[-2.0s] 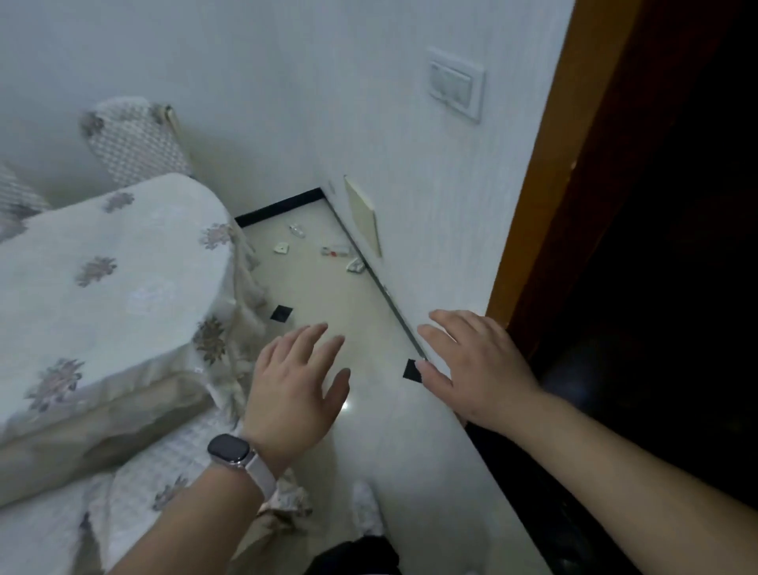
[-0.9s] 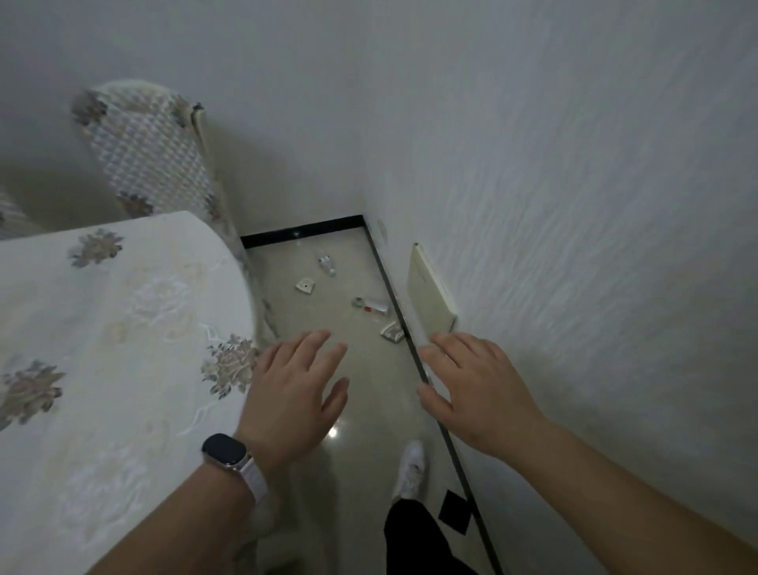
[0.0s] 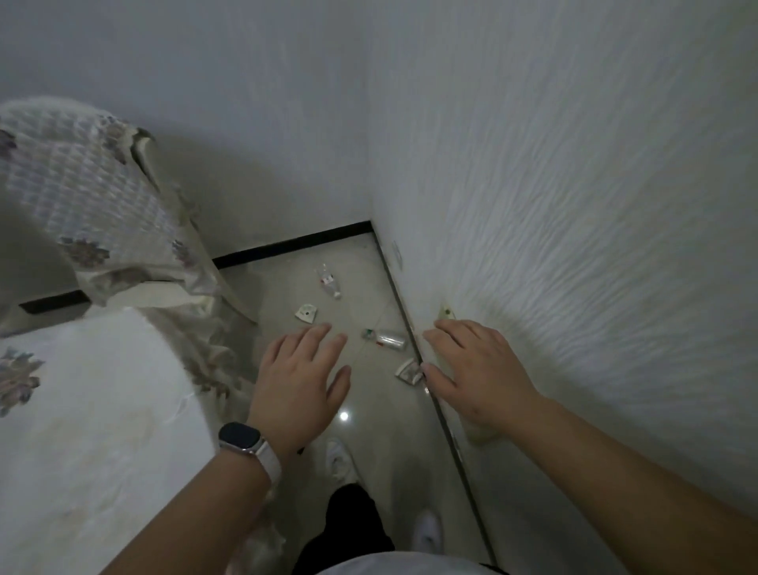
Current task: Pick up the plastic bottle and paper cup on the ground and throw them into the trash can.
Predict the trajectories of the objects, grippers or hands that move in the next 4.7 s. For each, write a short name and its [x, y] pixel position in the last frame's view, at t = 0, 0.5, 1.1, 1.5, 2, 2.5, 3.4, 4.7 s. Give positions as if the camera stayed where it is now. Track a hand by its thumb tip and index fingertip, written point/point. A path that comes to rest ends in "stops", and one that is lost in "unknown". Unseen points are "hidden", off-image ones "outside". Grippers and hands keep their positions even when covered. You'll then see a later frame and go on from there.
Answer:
clear plastic bottle with red and green label: [384, 339] [384, 339] [384, 339] [384, 339] [386, 343] [376, 341] [322, 291] outside
flattened white paper cup with brown pattern: [409, 372] [409, 372] [409, 372] [409, 372] [408, 369] [403, 357] [371, 301] [92, 229]
left hand: [343, 370]/[336, 345] [350, 294]/[349, 281] [370, 336]/[368, 327] [378, 345]/[377, 334] [381, 351]/[378, 338] [372, 350]/[366, 338] [328, 305]/[307, 299] [42, 268]/outside
right hand: [429, 369]/[431, 342] [397, 309]/[402, 298] [400, 353]/[405, 346] [403, 372]/[409, 364] [401, 379]/[410, 366] [400, 362]/[405, 362] [368, 308]/[372, 304] [90, 229]/[81, 217]

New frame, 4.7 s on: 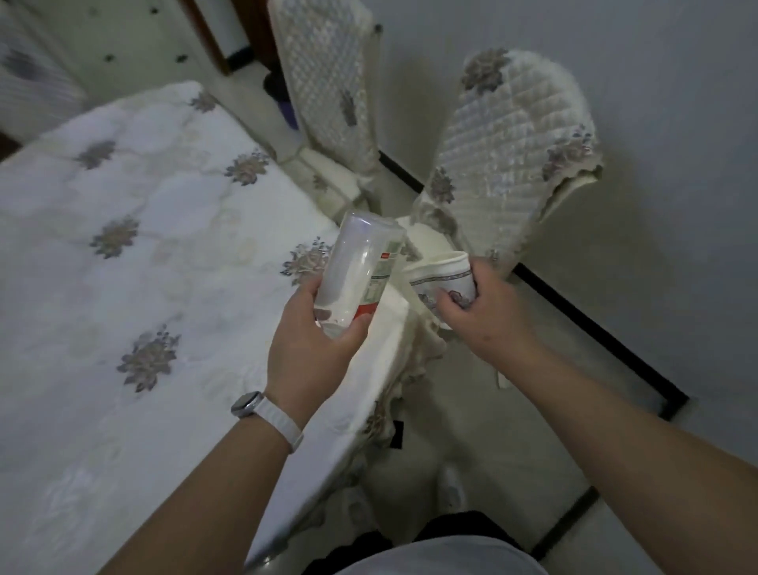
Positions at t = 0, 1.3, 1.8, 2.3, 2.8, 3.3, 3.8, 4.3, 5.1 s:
clear plastic bottle with red and green label: [358, 273] outside hidden hidden hidden hidden hidden outside outside
flattened white paper cup with brown pattern: [442, 282] outside outside hidden hidden hidden outside outside outside
left hand: [371, 310]/[334, 276] outside outside unknown
right hand: [438, 291]/[447, 268] outside outside unknown

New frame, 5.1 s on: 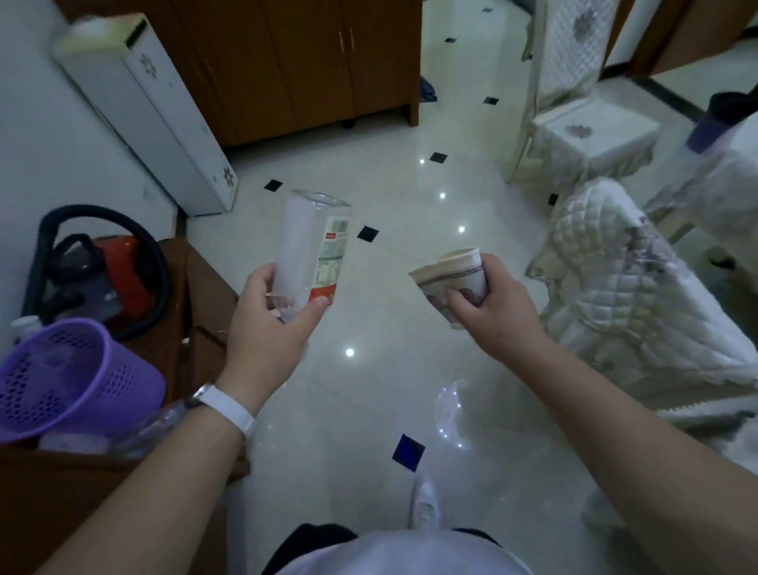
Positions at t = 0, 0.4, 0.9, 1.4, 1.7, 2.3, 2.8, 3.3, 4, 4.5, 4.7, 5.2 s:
clear plastic bottle with red and green label: [310, 255] [288, 173] [290, 79] [371, 36] outside outside outside outside outside outside outside outside
flattened white paper cup with brown pattern: [450, 283] [404, 192] [372, 106] [425, 55] [481, 7] outside outside outside outside outside outside outside
left hand: [326, 301]/[289, 267] [294, 204]/[270, 179] [291, 101]/[276, 86] [370, 53]/[360, 36] [432, 14]/outside [541, 3]/outside [638, 0]/outside outside outside outside outside outside
right hand: [451, 290]/[458, 270] [403, 196]/[410, 180] [371, 112]/[376, 99] [424, 56]/[431, 52] [480, 10]/[485, 1] [582, 1]/outside [676, 0]/outside outside outside outside outside outside

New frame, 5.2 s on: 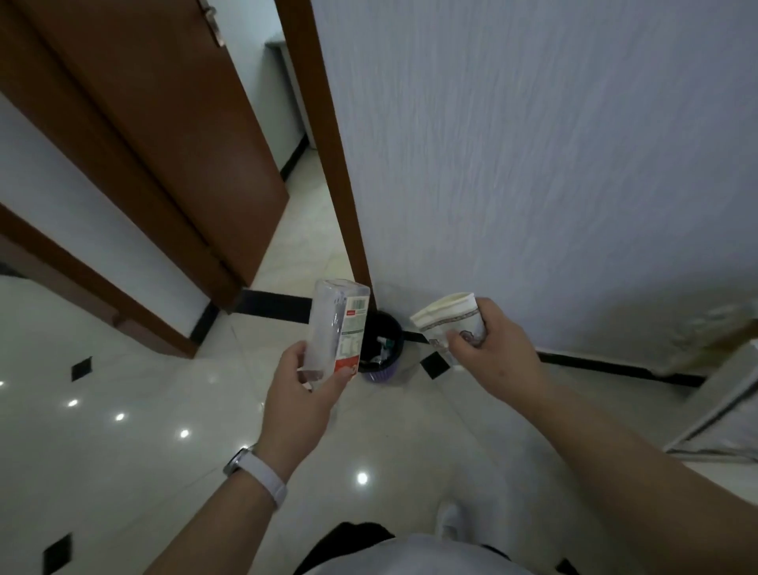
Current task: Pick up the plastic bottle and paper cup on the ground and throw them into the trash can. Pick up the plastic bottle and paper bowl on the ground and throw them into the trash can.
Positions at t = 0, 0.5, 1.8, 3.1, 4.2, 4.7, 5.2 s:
clear plastic bottle with red and green label: [336, 331] [308, 251] [362, 330] hidden hidden hidden hidden
flattened white paper cup with brown pattern: [450, 321] [392, 264] [381, 335] hidden hidden hidden hidden
left hand: [346, 368]/[312, 337] [313, 274]/[297, 258] [361, 340]/[353, 339] [342, 264]/[346, 252] [596, 403]/[643, 387] outside unknown
right hand: [451, 333]/[456, 314] [392, 271]/[397, 258] [381, 338]/[386, 334] [358, 267]/[372, 260] [646, 494]/[723, 506] outside unknown

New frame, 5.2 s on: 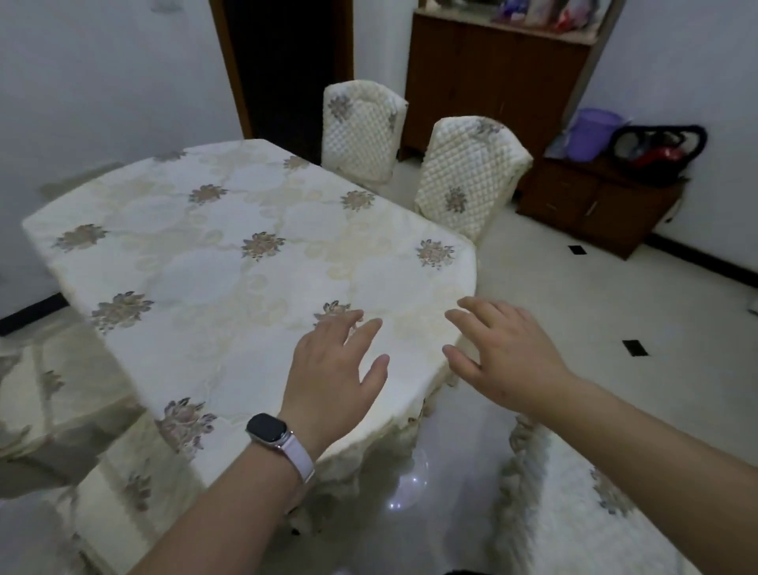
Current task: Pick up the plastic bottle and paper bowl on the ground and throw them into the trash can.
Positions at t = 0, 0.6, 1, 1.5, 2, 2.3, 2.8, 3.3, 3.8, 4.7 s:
left hand: [379, 359]/[371, 327] [456, 313]/[455, 293] [563, 251]/[560, 238] [660, 230]/[666, 219] [664, 187]/[669, 183] [652, 155]/[657, 148] [636, 131]/[638, 126] [641, 100]/[640, 95] [572, 80]/[568, 76] [507, 52]/[501, 50]
right hand: [451, 352]/[457, 320] [523, 320]/[533, 304] [616, 267]/[620, 261] [709, 255]/[714, 254] [696, 203]/[703, 206] [689, 157]/[696, 158] [668, 131]/[670, 131] [663, 105]/[660, 105] [594, 78]/[591, 76] [515, 52]/[510, 55]

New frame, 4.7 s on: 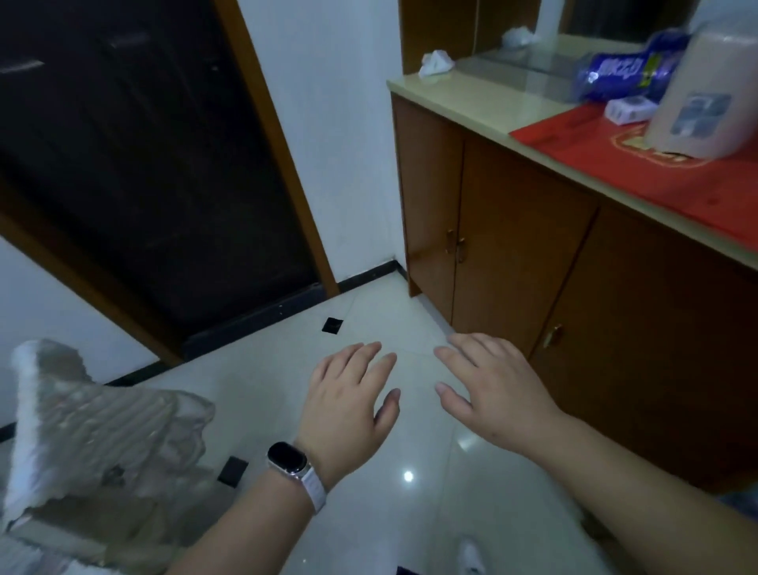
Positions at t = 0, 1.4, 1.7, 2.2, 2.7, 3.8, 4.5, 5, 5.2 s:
left hand: [391, 390]/[385, 361] [226, 199]/[220, 197] [201, 183]/[193, 183] [115, 196]/[103, 199] outside outside outside outside outside
right hand: [444, 385]/[446, 360] [248, 185]/[249, 183] [223, 169]/[218, 168] [140, 177]/[134, 180] outside outside outside outside outside

